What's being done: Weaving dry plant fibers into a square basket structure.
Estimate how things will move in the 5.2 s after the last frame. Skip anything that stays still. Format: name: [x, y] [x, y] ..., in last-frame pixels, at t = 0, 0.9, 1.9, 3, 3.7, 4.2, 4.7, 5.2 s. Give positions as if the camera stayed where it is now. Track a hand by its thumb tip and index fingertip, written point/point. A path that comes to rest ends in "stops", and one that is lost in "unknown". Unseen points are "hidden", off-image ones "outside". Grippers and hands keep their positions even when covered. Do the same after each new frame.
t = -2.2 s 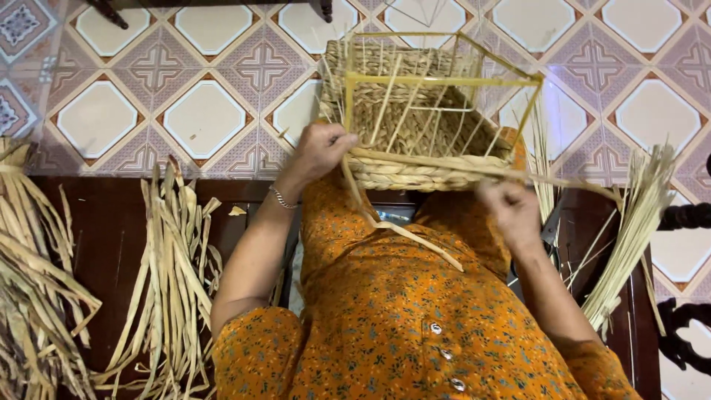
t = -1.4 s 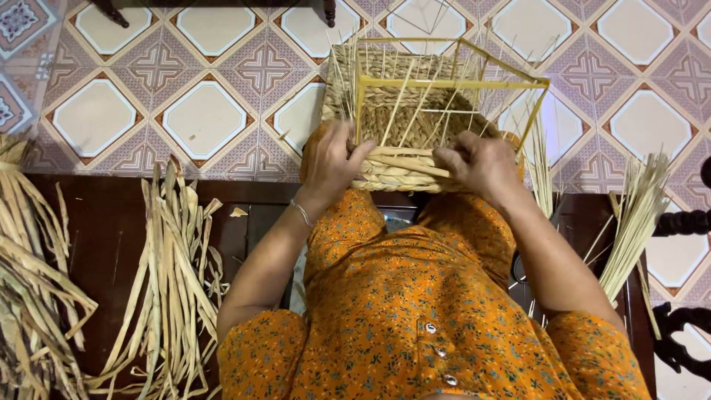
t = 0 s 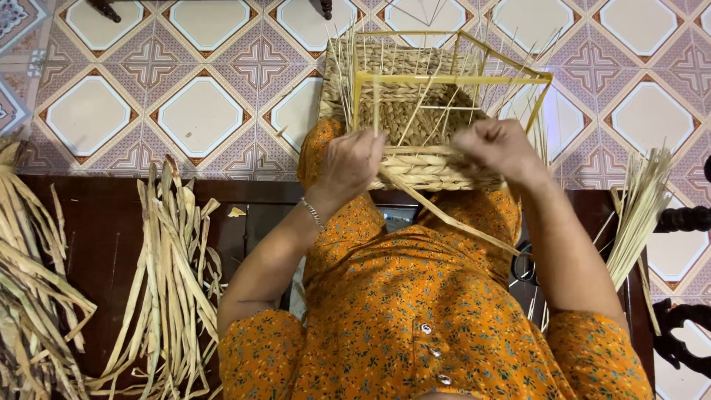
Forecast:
partly woven basket with yellow frame: [435, 122] [423, 125] [406, 106] [434, 123] stops
small bundle of dry plant fibers: [172, 278] [172, 278] [206, 284] [224, 267] stops
dry fiber strand: [433, 152] [455, 169] [481, 169] [489, 181] hidden hidden hidden hidden
dry fiber strand: hidden hidden hidden [294, 206] [416, 155] [514, 186] [520, 170] [502, 186]
left hand: [382, 139]/[377, 145] [358, 146]/[349, 117] [242, 258]/[198, 243] [336, 195]/[335, 183] [382, 161]/[374, 134] [369, 160]/[363, 157] [368, 168]/[364, 165] [366, 170]/[362, 171]
right hand: [455, 136]/[466, 154] [407, 163]/[421, 158] [419, 154]/[433, 153] [410, 178]/[408, 163] [474, 144]/[470, 130] [649, 103]/[635, 108] [469, 152]/[473, 147] [386, 161]/[399, 159]

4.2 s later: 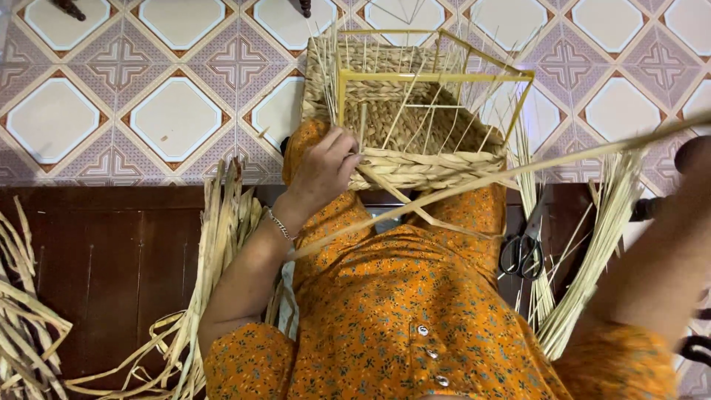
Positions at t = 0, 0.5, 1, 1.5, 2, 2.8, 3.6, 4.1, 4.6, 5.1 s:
dry fiber strand: [500, 176] [506, 159] [489, 176] [487, 188] [499, 159] [458, 200] [506, 206] [526, 168] [472, 154] [515, 174]
left hand: [358, 154]/[352, 151] [357, 162]/[352, 159] [354, 164]/[351, 165] [355, 143]/[359, 121] [366, 162]/[385, 152] [371, 162]/[369, 161] [386, 145]/[395, 140] [386, 175]/[403, 158] [397, 162]/[399, 146] [391, 160]/[383, 162]
right hand: [625, 92]/[612, 97] [456, 142]/[460, 138] [375, 155]/[387, 152] [377, 199]/[391, 177] [421, 148]/[429, 137] [407, 153]/[428, 149] [419, 186]/[421, 168] [433, 155]/[438, 149] [434, 151]/[443, 155] [413, 158]/[437, 160]

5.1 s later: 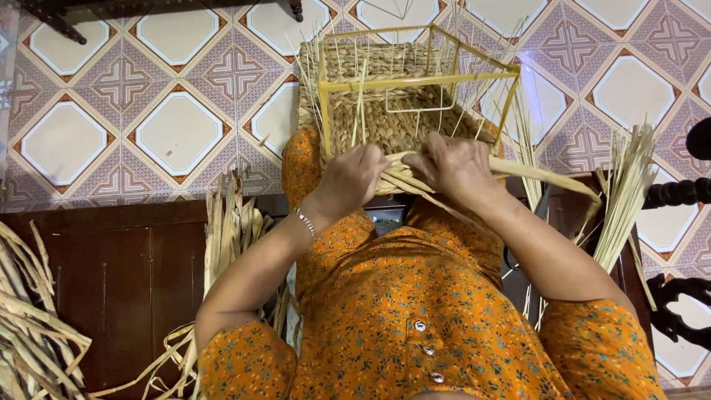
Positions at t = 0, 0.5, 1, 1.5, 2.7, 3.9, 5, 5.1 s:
partly woven basket with yellow frame: [409, 117] [405, 115] [406, 116] [399, 119] [400, 120] [396, 116] [390, 116] [391, 113]
dry fiber strand: [511, 168] [521, 189] [497, 188] [539, 194] [464, 191] [457, 195] [480, 211] [499, 217]
left hand: [386, 162]/[378, 164] [393, 140]/[392, 122] [392, 148]/[403, 139] [398, 152]/[394, 132] [388, 153]/[400, 155] [404, 140]/[398, 147] [412, 149]/[409, 151] [415, 147]/[415, 149]
right hand: [408, 158]/[432, 159] [422, 198]/[434, 167] [453, 196]/[450, 178] [450, 135]/[443, 130] [427, 138]/[423, 140] [432, 161]/[428, 169] [459, 208]/[466, 197] [467, 194]/[478, 183]

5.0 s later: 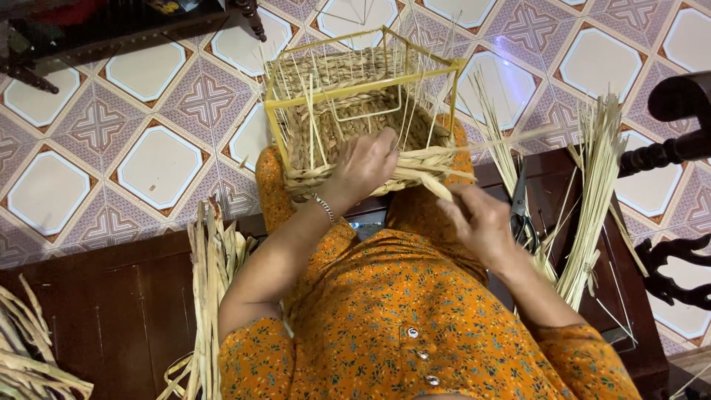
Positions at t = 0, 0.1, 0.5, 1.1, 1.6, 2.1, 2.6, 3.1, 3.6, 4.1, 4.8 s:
dry fiber strand: [461, 202] [478, 206] [526, 157] [511, 170] [520, 174] [522, 179] [480, 207] [476, 210] [479, 204] [467, 187] [479, 132]
left hand: [387, 149]/[385, 152] [388, 148]/[389, 150] [395, 182]/[384, 175] [379, 158]/[378, 162] [383, 141]/[385, 125] [389, 162]/[409, 145] [414, 163]/[401, 161] [403, 167]/[401, 161] [399, 144]/[400, 124] [412, 145]/[410, 153] [423, 154]/[423, 149]
right hand: [440, 202]/[446, 190] [444, 188]/[453, 175] [428, 132]/[437, 131] [401, 147]/[423, 140] [407, 187]/[429, 172] [438, 165]/[437, 152] [437, 150]/[434, 148] [425, 150]/[437, 146] [440, 161]/[446, 164] [459, 192]/[464, 180] [471, 137]/[471, 140]

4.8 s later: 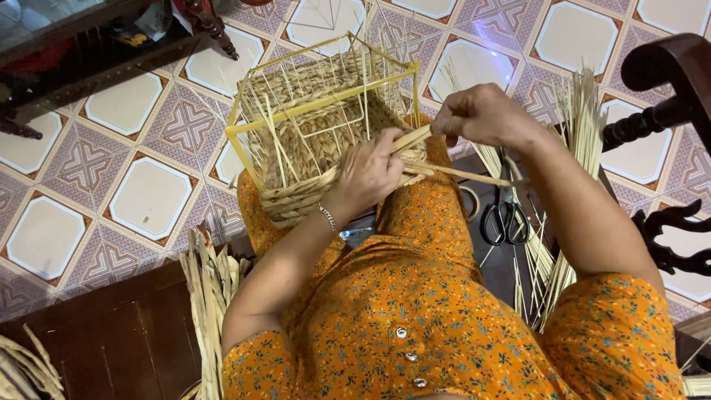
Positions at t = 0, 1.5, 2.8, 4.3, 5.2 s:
dry fiber strand: [444, 124] [497, 142] [439, 184] [460, 67] [401, 79]
left hand: [394, 155]/[393, 150] [404, 152]/[405, 145] [396, 147]/[398, 148] [402, 183]/[406, 165] [388, 132]/[380, 101]
right hand: [437, 131]/[438, 134] [427, 134]/[432, 132] [429, 129]/[420, 122] [413, 133]/[414, 124] [402, 131]/[400, 139]

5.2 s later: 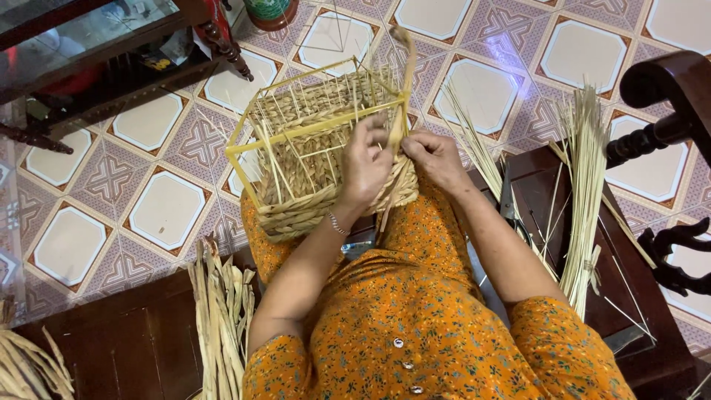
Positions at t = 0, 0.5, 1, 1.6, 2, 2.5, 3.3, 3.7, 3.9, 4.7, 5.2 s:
partly woven basket with yellow frame: [324, 150] [328, 149] [336, 150] [346, 145] [347, 141] [340, 149] [320, 147] [319, 151] [317, 145] [314, 149] [316, 158]
dry fiber strand: [404, 94] [385, 144] [312, 209] [267, 244] [267, 244] [267, 244] hidden hidden hidden hidden hidden
dry fiber strand: hidden hidden hidden hidden hidden [187, 242] [272, 212] [323, 187] [396, 152] [485, 132] [407, 103]
left hand: [389, 145]/[382, 116] [382, 178]/[383, 175] [263, 220]/[279, 227] [164, 277]/[167, 278] [203, 298]/[193, 300] [184, 270]/[182, 260] [339, 184]/[332, 184] [343, 180]/[342, 169] [340, 178]/[339, 180] [380, 173]/[382, 164] [390, 175]/[390, 174]
right hand: [403, 144]/[402, 152] [410, 138]/[405, 141] [413, 135]/[410, 138] [418, 130]/[417, 132] [417, 130]/[419, 135] [418, 136]/[417, 136] [412, 138]/[410, 135] [493, 121]/[489, 121] [558, 126]/[544, 128] [468, 129]/[460, 132] [368, 167]/[370, 157]

